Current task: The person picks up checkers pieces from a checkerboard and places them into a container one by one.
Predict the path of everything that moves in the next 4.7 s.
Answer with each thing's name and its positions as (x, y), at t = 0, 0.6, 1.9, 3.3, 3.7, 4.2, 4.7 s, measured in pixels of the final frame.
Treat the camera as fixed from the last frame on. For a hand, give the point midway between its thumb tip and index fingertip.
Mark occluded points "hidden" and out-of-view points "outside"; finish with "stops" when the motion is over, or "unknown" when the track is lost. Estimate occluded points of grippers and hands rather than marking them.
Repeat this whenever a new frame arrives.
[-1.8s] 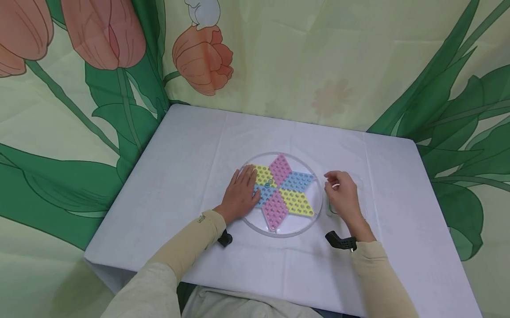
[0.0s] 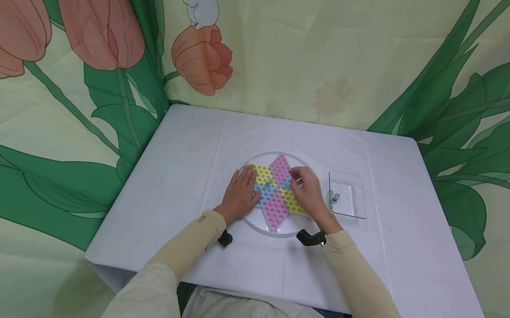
small glass marble: (271, 181) (271, 181) (270, 180) (285, 175) (296, 176) (309, 176) (320, 178)
right hand: (294, 176) (280, 178) (272, 179) (288, 176) (299, 176) (313, 176) (324, 177)

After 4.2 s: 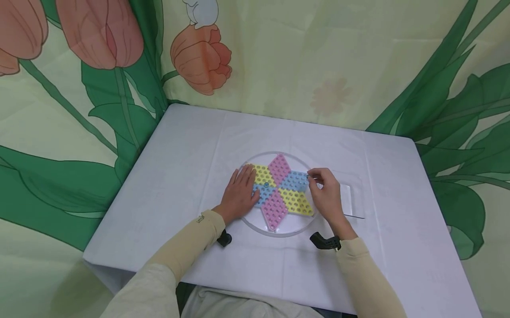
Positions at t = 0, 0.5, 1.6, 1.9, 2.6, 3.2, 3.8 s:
small glass marble: (308, 176) (319, 177) (341, 184) (343, 187) (338, 192) stops
right hand: (312, 175) (324, 177) (347, 183) (349, 186) (343, 192) stops

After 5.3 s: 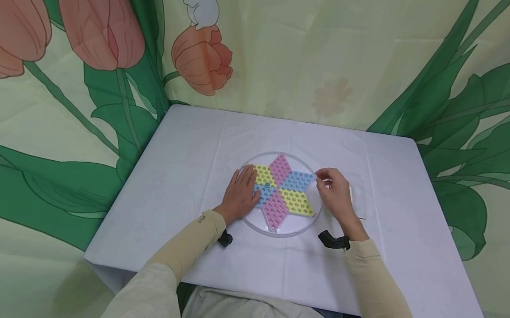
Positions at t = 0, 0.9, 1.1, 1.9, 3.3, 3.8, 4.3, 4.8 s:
small dark glass marble: (267, 185) (267, 185) (267, 185) (267, 185) (267, 184) (268, 183) (274, 180) (282, 178)
right hand: (321, 176) (302, 177) (297, 177) (281, 181) (268, 185) (270, 184) (275, 181) (285, 178)

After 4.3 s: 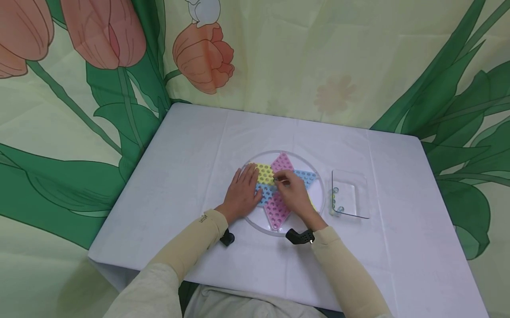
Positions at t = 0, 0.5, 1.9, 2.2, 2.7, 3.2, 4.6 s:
small dark glass marble: (276, 179) (284, 177) (324, 176) (332, 178) (343, 184) (347, 188) (340, 195)
right hand: (277, 180) (286, 177) (328, 175) (337, 176) (349, 182) (351, 186) (344, 197)

